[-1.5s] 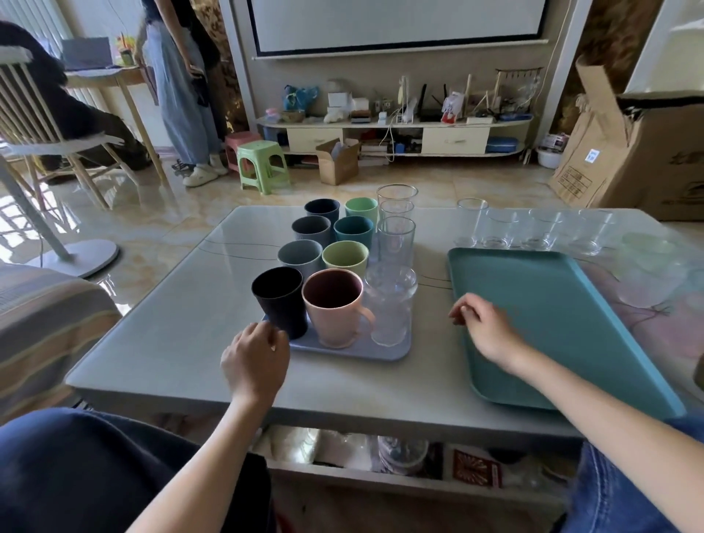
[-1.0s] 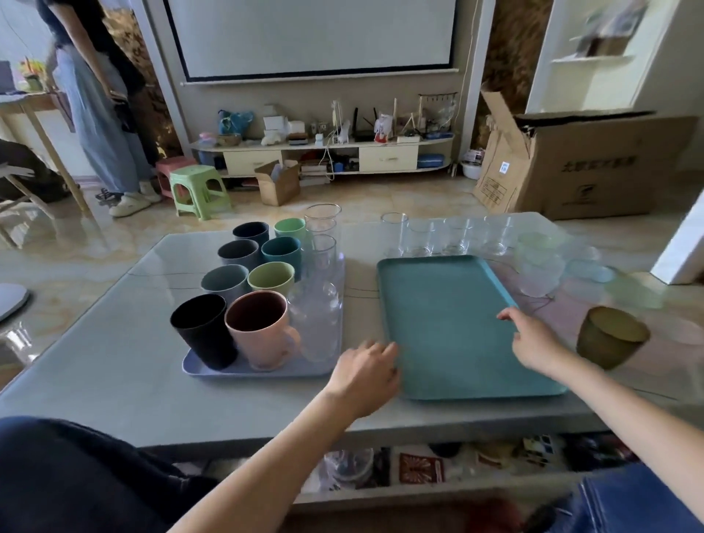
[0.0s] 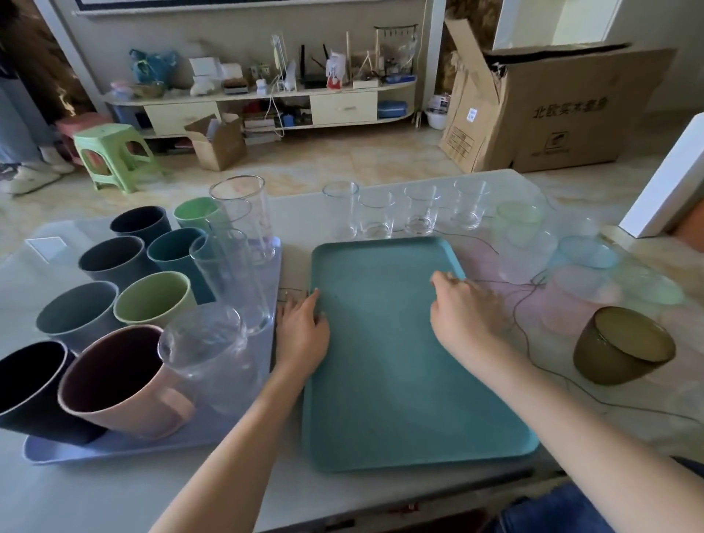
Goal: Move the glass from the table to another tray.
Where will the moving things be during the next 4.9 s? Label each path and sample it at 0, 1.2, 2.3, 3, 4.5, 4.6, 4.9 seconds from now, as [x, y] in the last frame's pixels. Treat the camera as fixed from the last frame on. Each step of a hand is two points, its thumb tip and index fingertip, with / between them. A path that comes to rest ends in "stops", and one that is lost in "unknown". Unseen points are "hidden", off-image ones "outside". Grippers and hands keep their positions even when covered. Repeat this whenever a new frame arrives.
tall clear glass: [341, 209] [338, 235] [332, 233] stops
short clear glass: [376, 214] [376, 214] [373, 216] [372, 269] [334, 274] stops
left hand: [317, 312]/[314, 285] [318, 310]/[324, 287] [320, 310]/[325, 287] [311, 337]/[314, 310] [312, 331]/[323, 325] stops
right hand: [447, 298]/[439, 284] [342, 225]/[346, 229] [384, 215]/[379, 217] [389, 267]/[384, 270] [425, 215]/[420, 204] [429, 212]/[419, 209] [425, 208]/[419, 208]

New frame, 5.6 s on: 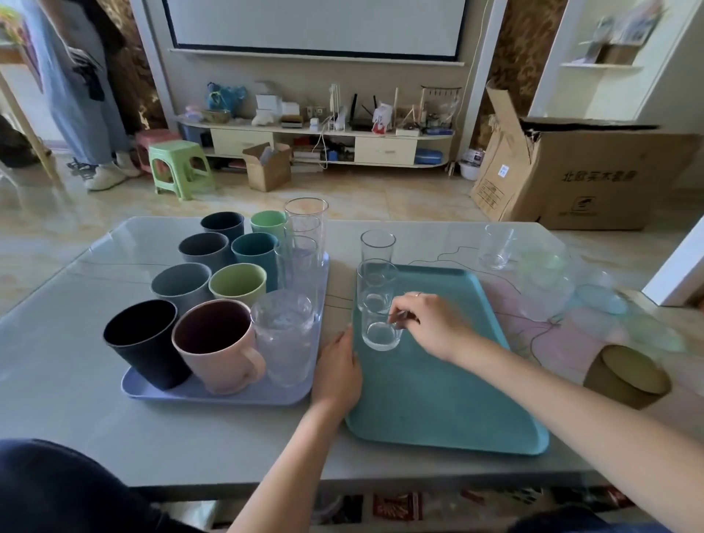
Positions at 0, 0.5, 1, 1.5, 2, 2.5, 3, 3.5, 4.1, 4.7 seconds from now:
wide clear glass: [498, 246] [498, 246] [491, 247] [477, 238] [427, 344] [376, 370] [382, 373] stops
pale green textured glass: [541, 267] [541, 267] [541, 267] [541, 267] [541, 267] [541, 267] [541, 267] [541, 267] [518, 254] [428, 263]
left hand: [349, 350]/[351, 320] [340, 338]/[352, 324] [337, 331]/[357, 316] [340, 331]/[357, 319] [348, 354]/[351, 327] [349, 361]/[355, 340] [347, 313]/[355, 287] [510, 259]/[531, 246] [511, 261]/[512, 254] [423, 267]/[420, 254]
right hand: [401, 320]/[392, 323] [446, 265]/[427, 245] [493, 245]/[498, 232] [482, 234]/[476, 238] [435, 350]/[431, 355] [385, 383]/[377, 378] [496, 359]/[505, 348] [517, 360]/[510, 332] [511, 359]/[504, 332] [504, 362]/[505, 337]

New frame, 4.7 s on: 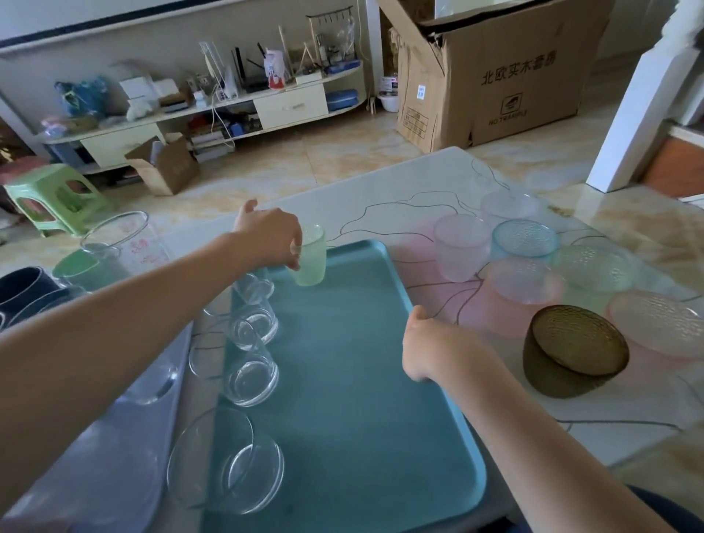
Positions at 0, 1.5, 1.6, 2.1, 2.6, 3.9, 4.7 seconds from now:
pale green textured glass: [309, 255] [301, 243] stops
frosted white textured glass: [461, 247] [337, 248] [323, 272] [307, 300] hidden [304, 294] [304, 294]
frosted white textured glass: [509, 210] [509, 210] [509, 210] [509, 210] [509, 210] [322, 354] [322, 355]
left hand: [305, 262]/[300, 243] [327, 257]/[333, 258] [312, 277]/[317, 282] [307, 303]/[321, 283] [458, 219]/[499, 191] [297, 372]/[317, 354] [491, 245]/[517, 239]
right hand: [427, 360]/[427, 320] [435, 355]/[428, 304] [434, 358]/[428, 310] [436, 357]/[429, 321] [423, 355]/[424, 316] [434, 355]/[426, 308] [429, 358]/[416, 316]

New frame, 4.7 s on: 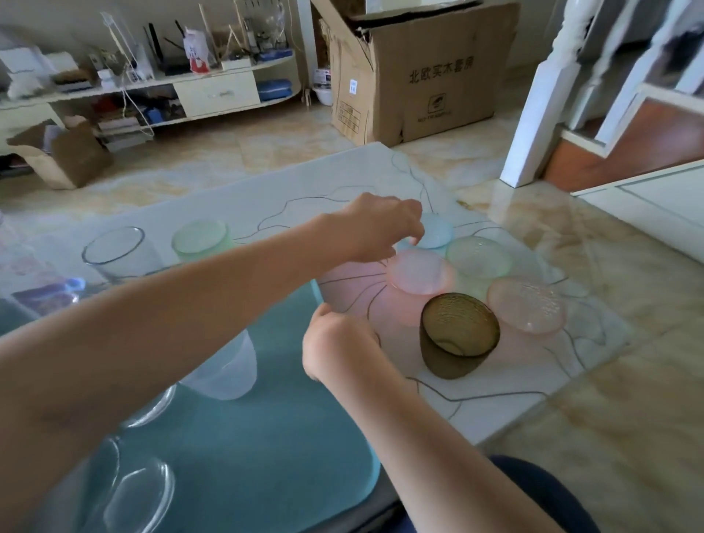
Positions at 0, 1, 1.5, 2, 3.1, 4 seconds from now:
blue textured glass: [429, 233] [202, 430] [196, 495] [205, 484] stops
pink textured glass: [418, 282] [418, 282] [418, 282] [399, 296] [263, 237] [257, 229]
left hand: [394, 238]/[418, 232] [165, 442]/[172, 428] [131, 506]/[183, 453] [10, 481]/[15, 427] [104, 394]/[127, 389] [114, 404]/[123, 404]
right hand: [340, 353]/[331, 311] [359, 387]/[334, 353] [369, 375]/[318, 367] [367, 279]/[383, 268] [273, 227]/[263, 233] [419, 366]/[429, 343]

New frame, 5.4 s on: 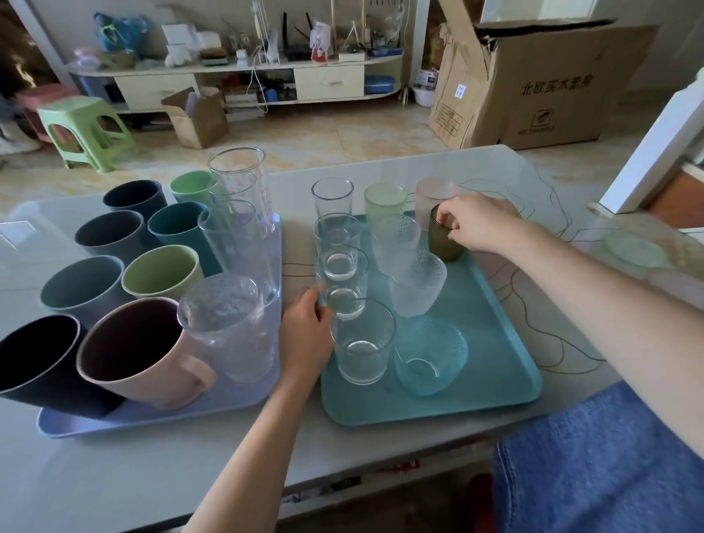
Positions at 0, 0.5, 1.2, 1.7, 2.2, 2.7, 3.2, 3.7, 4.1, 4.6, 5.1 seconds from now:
teal tray: [418, 313] [418, 313] [418, 313] [418, 313] [418, 313] [418, 313] [418, 313] [418, 313] [418, 313] [422, 302] [452, 274]
green textured glass: [630, 254] [630, 254] [600, 264] [490, 250] [475, 271] stops
wide pink textured glass: [676, 286] [676, 286] [676, 286] [676, 286] [676, 286] [676, 286] [642, 317] [515, 336] [523, 316] stops
left hand: [326, 303]/[327, 310] [329, 302]/[331, 303] [338, 303]/[335, 303] [338, 304]/[334, 304] [330, 305]/[327, 307] [339, 304]/[335, 299] [336, 309]/[332, 292] [339, 311]/[335, 298] [337, 311]/[333, 297] [343, 294]/[342, 281] [375, 261]/[368, 250]
right hand: [454, 227]/[436, 223] [556, 224]/[552, 207] [621, 260]/[609, 262] [504, 247]/[496, 245] [480, 285]/[469, 262] [652, 286]/[673, 268] [645, 312]/[643, 317] [536, 352]/[527, 349] [553, 331]/[551, 346] [508, 328]/[519, 342] [538, 306]/[544, 316]

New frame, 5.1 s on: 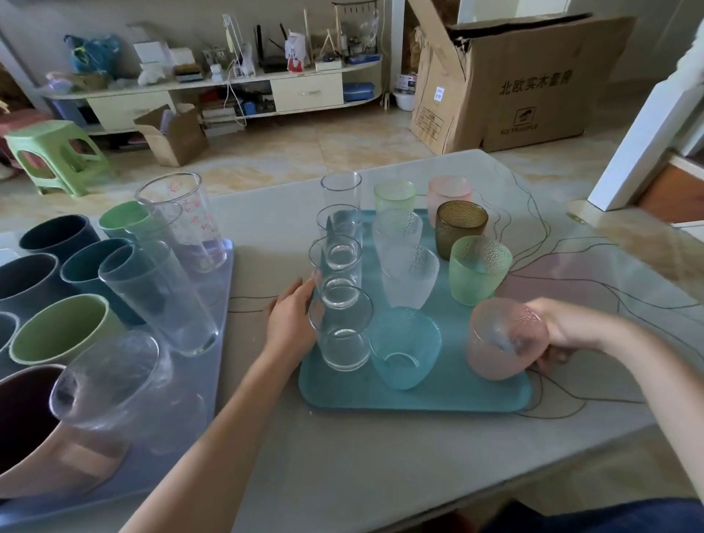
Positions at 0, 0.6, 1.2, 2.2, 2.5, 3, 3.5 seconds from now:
tall clear glass: [342, 196] [342, 196] [342, 199] [352, 198] [351, 196] [351, 197] [356, 199]
pink textured glass: [449, 192] [449, 192] [441, 195] [435, 195] [439, 195] [438, 195] [445, 204]
brown textured glass: [460, 225] [460, 225] [457, 226] [449, 227] [450, 229] [450, 229] [458, 239]
left hand: [328, 293]/[325, 278] [290, 190]/[303, 192] [314, 190]/[338, 198] [321, 196]/[346, 203] [312, 169]/[346, 185] [345, 172]/[372, 193] [356, 182]/[377, 202]
right hand: [513, 336]/[519, 349] [514, 182]/[488, 192] [487, 170]/[452, 177] [479, 174]/[446, 183] [471, 162]/[435, 181] [443, 157]/[409, 187] [451, 166]/[414, 196]

